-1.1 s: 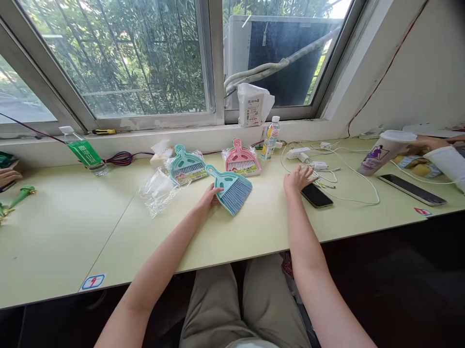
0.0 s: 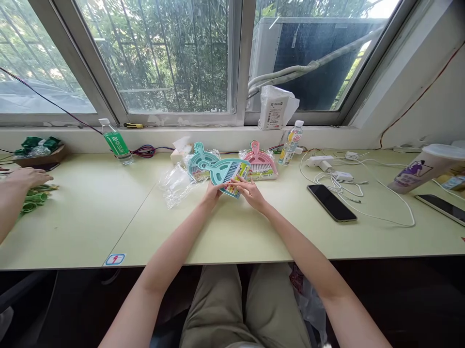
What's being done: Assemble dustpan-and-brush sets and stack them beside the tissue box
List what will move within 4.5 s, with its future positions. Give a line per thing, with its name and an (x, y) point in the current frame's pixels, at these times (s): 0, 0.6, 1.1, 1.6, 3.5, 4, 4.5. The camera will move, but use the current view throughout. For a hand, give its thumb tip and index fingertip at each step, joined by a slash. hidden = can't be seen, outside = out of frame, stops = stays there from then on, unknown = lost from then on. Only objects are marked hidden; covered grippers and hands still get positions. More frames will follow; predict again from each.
teal dustpan: (228, 176) (236, 180) (239, 180) (240, 181) (241, 177) stops
teal hand brush: (227, 173) (232, 177) (236, 179) (236, 178) (237, 174) (234, 174) (237, 171)
colorful label card: (238, 178) (244, 182) (247, 181) (246, 183) (247, 180) stops
clear plastic bag: (175, 185) (175, 185) (175, 185) (176, 185) (209, 168) (215, 162) (227, 162)
left hand: (229, 184)/(223, 172) (236, 189)/(231, 178) (227, 175)/(230, 178) (196, 184)/(186, 171) (215, 175)/(201, 161) (215, 171)/(211, 162) (229, 179)/(237, 177)
right hand: (237, 186)/(228, 183) (245, 182)/(249, 174) (246, 181)/(248, 179) stops

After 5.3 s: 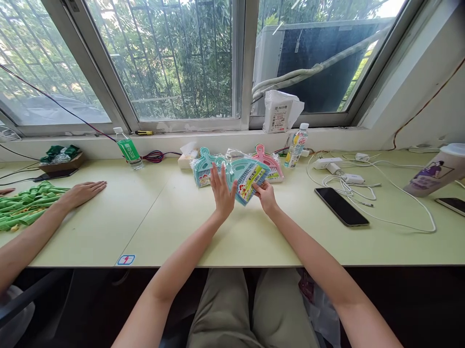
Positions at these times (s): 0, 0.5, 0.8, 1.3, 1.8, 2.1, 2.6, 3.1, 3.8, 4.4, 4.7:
teal dustpan: (247, 179) (243, 183) (241, 186) (241, 187) (244, 185) (240, 188) (242, 187) (238, 189) (236, 190) (245, 179) (247, 176)
teal hand brush: (243, 175) (241, 176) (237, 177) (237, 178) (239, 177) (236, 179) (238, 180) (232, 182) (230, 182) (241, 175) (244, 173)
colorful label card: (253, 183) (249, 187) (245, 188) (247, 190) (249, 188) (244, 191) (247, 189) (244, 191) (243, 192) (250, 182) (252, 182)
clear plastic bag: (230, 168) (224, 177) (219, 180) (221, 185) (223, 182) (220, 186) (223, 186) (219, 190) (219, 190) (233, 171) (243, 171)
left hand: (234, 182)/(224, 164) (237, 187)/(240, 177) (235, 187)/(237, 180) (237, 190)/(242, 184) (238, 189)/(242, 177) (235, 190)/(241, 182) (237, 195)/(242, 187) (240, 195)/(244, 182) (237, 193)/(244, 183) (225, 177)/(203, 168) (243, 183)/(242, 180)
right hand: (252, 183)/(254, 180) (247, 186)/(249, 182) (245, 188)/(246, 184) (246, 188)/(247, 184) (247, 187)/(249, 183) (245, 188)/(246, 185) (246, 187)/(249, 184) (243, 191)/(243, 185) (242, 193)/(241, 186) (252, 183)/(253, 179) (255, 182)/(257, 179)

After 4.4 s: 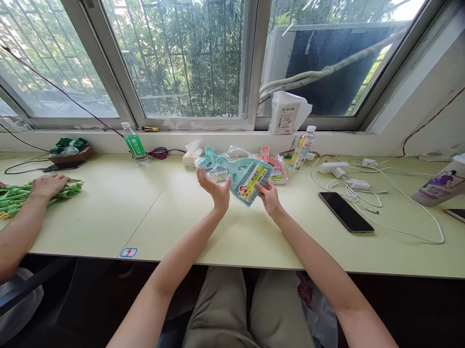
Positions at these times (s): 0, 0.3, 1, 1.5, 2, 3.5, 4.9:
teal dustpan: (248, 179) (251, 176) (255, 171) (240, 183) (254, 175) (243, 175) (250, 174)
teal hand brush: (245, 175) (248, 172) (252, 167) (238, 180) (252, 171) (241, 171) (250, 170)
clear plastic bag: (237, 170) (247, 171) (253, 171) (241, 182) (255, 175) (246, 176) (250, 177)
left hand: (229, 176)/(208, 166) (247, 183)/(245, 179) (234, 176)/(251, 177) (229, 175)/(245, 176) (249, 186)/(247, 179) (235, 184)/(236, 181) (238, 179)/(237, 179)
right hand: (256, 183)/(257, 179) (259, 182)/(261, 179) (263, 179)/(265, 175) (250, 187)/(250, 182) (259, 183)/(261, 181) (265, 180)/(264, 178) (265, 180)/(266, 178)

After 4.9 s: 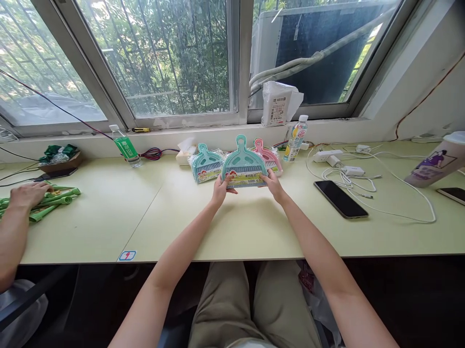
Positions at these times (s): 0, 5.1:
teal dustpan: (243, 168) (265, 165)
teal hand brush: (243, 164) (267, 163)
colorful label card: (245, 179) (269, 176)
clear plastic bag: (243, 171) (269, 168)
teal dustpan: (206, 164) (231, 172)
teal hand brush: (206, 162) (229, 170)
colorful label card: (209, 174) (234, 177)
clear plastic bag: (207, 167) (233, 173)
right hand: (259, 173)/(260, 172) (250, 240)/(249, 239)

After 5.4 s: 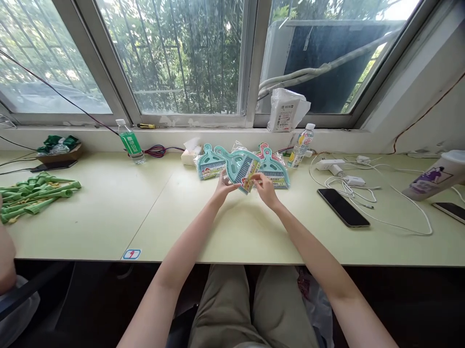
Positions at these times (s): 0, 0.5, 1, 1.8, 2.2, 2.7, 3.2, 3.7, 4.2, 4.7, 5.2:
teal dustpan: (243, 169) (251, 174) (255, 177) (255, 179) (254, 179) (252, 181) (264, 174) (254, 179) (246, 186) (251, 189) (251, 191)
teal hand brush: (240, 167) (249, 171) (252, 174) (253, 176) (251, 176) (249, 179) (262, 171) (251, 176) (247, 184) (251, 187) (255, 189)
colorful label card: (251, 175) (260, 179) (263, 180) (264, 181) (263, 181) (261, 184) (273, 178) (263, 182) (322, 177) (364, 211) (364, 211)
clear plastic bag: (243, 170) (252, 175) (252, 176) (251, 177) (250, 177) (246, 178) (227, 177) (208, 177) stops
left hand: (241, 185)/(230, 167) (245, 189)/(237, 168) (230, 173)/(223, 167) (238, 175)/(236, 175) (235, 176)/(232, 177) (235, 176)/(235, 183) unknown
right hand: (253, 177)/(251, 178) (261, 178)/(267, 177) (264, 178)/(268, 175) (263, 179)/(267, 175) (263, 179)/(266, 175) (260, 180)/(265, 176) (272, 176)/(276, 173) (264, 178)/(266, 176) (323, 174)/(310, 175) (297, 171)/(286, 177) (255, 184)/(256, 182)

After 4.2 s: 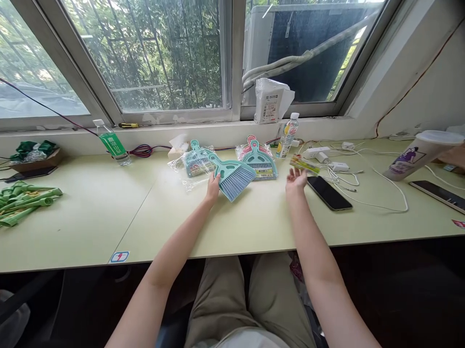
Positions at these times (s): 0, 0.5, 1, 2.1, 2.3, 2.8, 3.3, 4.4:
teal dustpan: (234, 180) (239, 183) (237, 185) (223, 207) (221, 211) (221, 211) (220, 204) (251, 208)
teal hand brush: (234, 178) (238, 181) (241, 182) (259, 202) (263, 206) (262, 209) (262, 209) (252, 207)
colorful label card: (304, 165) (344, 195) stops
left hand: (220, 171)/(222, 170) (226, 174)/(228, 171) (237, 181)/(235, 172) (221, 186)/(215, 191) (222, 189)/(211, 193) (222, 191)/(220, 190) (220, 186)/(214, 187) (230, 190)/(236, 188)
right hand: (307, 163)/(296, 164) (281, 162)/(272, 168) (241, 177)/(242, 175) (248, 186)/(255, 189) (251, 192)/(261, 195) (250, 196)/(260, 196) (252, 196)/(259, 195) (240, 195)/(245, 195)

